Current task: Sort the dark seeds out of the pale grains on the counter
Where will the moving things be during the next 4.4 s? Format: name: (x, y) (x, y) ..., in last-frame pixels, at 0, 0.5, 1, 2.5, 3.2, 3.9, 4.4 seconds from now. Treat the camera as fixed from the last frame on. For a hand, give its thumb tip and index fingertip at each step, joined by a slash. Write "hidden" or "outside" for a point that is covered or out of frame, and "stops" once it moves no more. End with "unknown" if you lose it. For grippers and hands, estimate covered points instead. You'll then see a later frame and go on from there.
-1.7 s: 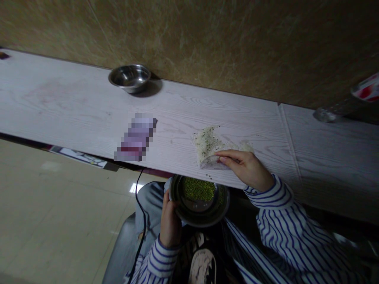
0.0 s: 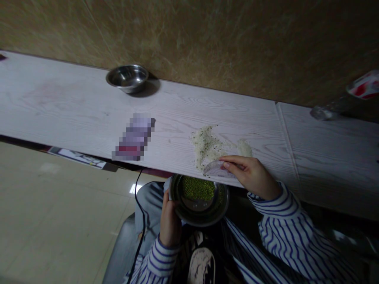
clear plastic scraper: (218, 168) (220, 168) (220, 161) (215, 159) (224, 169) (231, 159) (228, 164)
right hand: (222, 163)/(213, 161) (224, 163)/(215, 161) (224, 156)/(215, 153) (219, 154)/(210, 151) (229, 162)/(220, 161) (233, 153)/(226, 150) (230, 157)/(223, 155)

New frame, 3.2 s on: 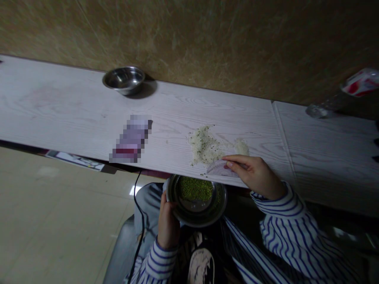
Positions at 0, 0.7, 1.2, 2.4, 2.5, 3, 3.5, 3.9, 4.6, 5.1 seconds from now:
clear plastic scraper: (221, 168) (227, 159) (224, 164) (228, 160) (226, 159) (222, 164) (222, 162) (219, 163) (215, 166) (225, 162)
right hand: (226, 162)/(217, 160) (229, 152)/(223, 150) (226, 156)/(220, 155) (231, 155)/(224, 152) (231, 154)/(223, 151) (226, 159)/(217, 155) (227, 156)/(219, 153) (222, 158)/(214, 155) (218, 160)/(210, 158) (225, 156)/(221, 155)

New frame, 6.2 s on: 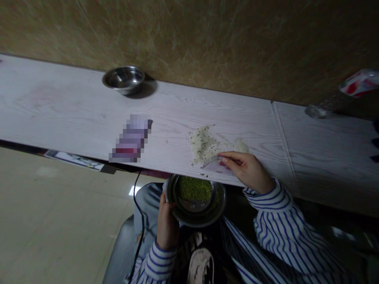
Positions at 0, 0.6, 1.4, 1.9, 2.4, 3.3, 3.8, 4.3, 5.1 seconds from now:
clear plastic scraper: (217, 164) (216, 164) (219, 161) (225, 162) (219, 162) (206, 159) (204, 162) (203, 161) (222, 151)
right hand: (220, 158)/(212, 156) (220, 159)/(211, 156) (222, 155)/(214, 151) (227, 156)/(221, 153) (223, 156)/(215, 153) (209, 154)/(200, 151) (208, 157)/(198, 155) (207, 156)/(198, 152) (226, 145)/(218, 142)

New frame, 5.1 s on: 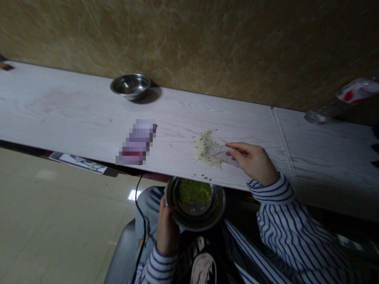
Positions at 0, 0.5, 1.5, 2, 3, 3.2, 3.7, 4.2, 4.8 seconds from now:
clear plastic scraper: (224, 155) (221, 158) (219, 163) (214, 165) (220, 163) (217, 166) (212, 166) (222, 158) (217, 163)
right hand: (228, 149)/(221, 146) (224, 151)/(216, 149) (221, 157)/(213, 154) (217, 160)/(207, 157) (224, 157)/(214, 155) (222, 161)/(212, 158) (216, 160)/(207, 158) (226, 152)/(218, 150) (222, 156)/(213, 155)

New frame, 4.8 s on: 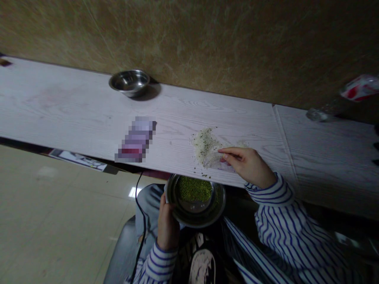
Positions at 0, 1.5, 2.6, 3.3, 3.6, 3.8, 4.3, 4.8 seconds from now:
clear plastic scraper: (217, 161) (217, 159) (216, 159) (212, 159) (213, 161) (213, 162) (208, 161) (214, 160)
right hand: (222, 154)/(213, 152) (221, 154)/(212, 151) (219, 153)/(211, 151) (215, 153)/(207, 150) (217, 155)/(208, 152) (216, 157)/(208, 154) (210, 157)/(203, 154) (216, 155)/(209, 152)

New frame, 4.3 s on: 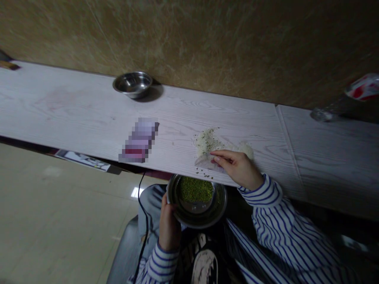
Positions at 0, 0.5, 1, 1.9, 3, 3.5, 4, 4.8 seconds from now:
clear plastic scraper: (210, 162) (216, 161) (215, 166) (220, 169) (226, 173) (219, 172) (208, 175) (250, 175)
left hand: (174, 200)/(174, 189) (174, 200)/(174, 188) (174, 200)/(174, 189) (175, 201)/(174, 189) (177, 201)/(176, 190) (176, 202)/(175, 188) (170, 204)/(168, 189) (168, 207)/(169, 195)
right hand: (212, 157)/(205, 155) (218, 155)/(211, 153) (218, 161)/(209, 159) (225, 164)/(216, 162) (232, 169)/(223, 166) (224, 168)/(216, 163) (212, 172)/(205, 169) (253, 171)/(250, 166)

